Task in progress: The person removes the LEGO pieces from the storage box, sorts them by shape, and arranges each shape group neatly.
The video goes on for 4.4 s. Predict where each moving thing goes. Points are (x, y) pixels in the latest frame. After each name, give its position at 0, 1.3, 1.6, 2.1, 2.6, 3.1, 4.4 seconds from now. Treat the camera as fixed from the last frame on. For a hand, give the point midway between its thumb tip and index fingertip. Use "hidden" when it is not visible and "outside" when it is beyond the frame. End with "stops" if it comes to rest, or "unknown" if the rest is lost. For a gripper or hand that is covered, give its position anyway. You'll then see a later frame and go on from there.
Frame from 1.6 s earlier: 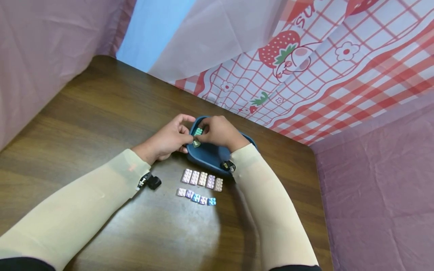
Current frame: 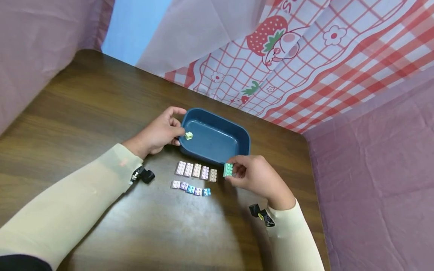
green rectangular LEGO brick: (228, 170) (222, 178) stops
right hand: (230, 172) (225, 181) (224, 180) (224, 179) (225, 175) (222, 151) (193, 133)

